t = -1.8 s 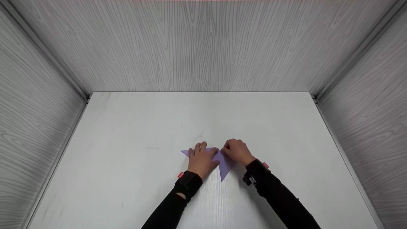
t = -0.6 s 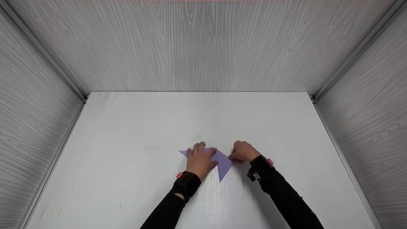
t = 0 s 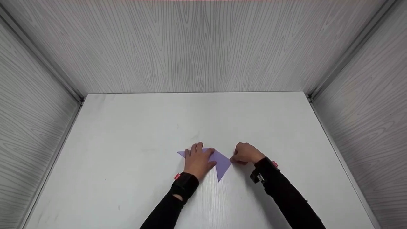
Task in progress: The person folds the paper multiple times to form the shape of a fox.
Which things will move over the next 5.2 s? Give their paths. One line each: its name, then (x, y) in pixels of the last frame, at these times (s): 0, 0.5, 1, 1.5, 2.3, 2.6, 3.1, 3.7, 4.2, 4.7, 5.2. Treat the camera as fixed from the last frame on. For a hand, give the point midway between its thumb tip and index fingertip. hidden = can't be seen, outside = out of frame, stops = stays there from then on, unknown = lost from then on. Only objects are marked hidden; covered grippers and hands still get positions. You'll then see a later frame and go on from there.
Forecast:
right hand: (232, 158) (220, 152) (220, 152) (220, 153) (220, 153) (219, 150) (220, 152) (233, 159) (218, 150) stops

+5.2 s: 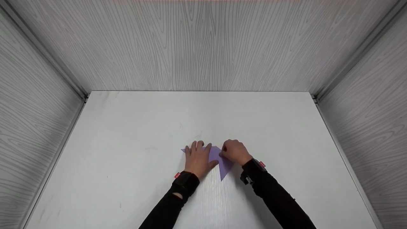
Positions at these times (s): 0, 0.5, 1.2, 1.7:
left hand: (212, 150) (196, 148) (193, 149) (196, 143)

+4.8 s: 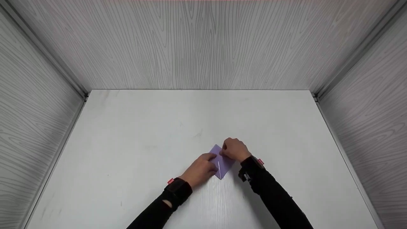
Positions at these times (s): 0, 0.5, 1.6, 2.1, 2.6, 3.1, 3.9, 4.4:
left hand: (214, 168) (212, 169) (206, 144) (210, 142) (208, 145) (201, 152) (194, 158) (194, 159)
right hand: (221, 149) (218, 152) (217, 155) (216, 154) (216, 154) (216, 154) (216, 153) (205, 153)

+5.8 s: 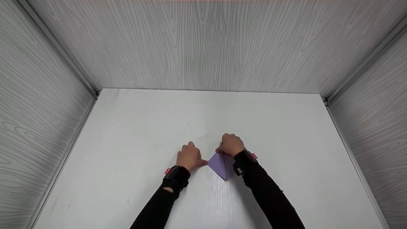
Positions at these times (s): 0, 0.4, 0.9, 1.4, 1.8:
right hand: (216, 148) (220, 145) (222, 143) (225, 149) (225, 148)

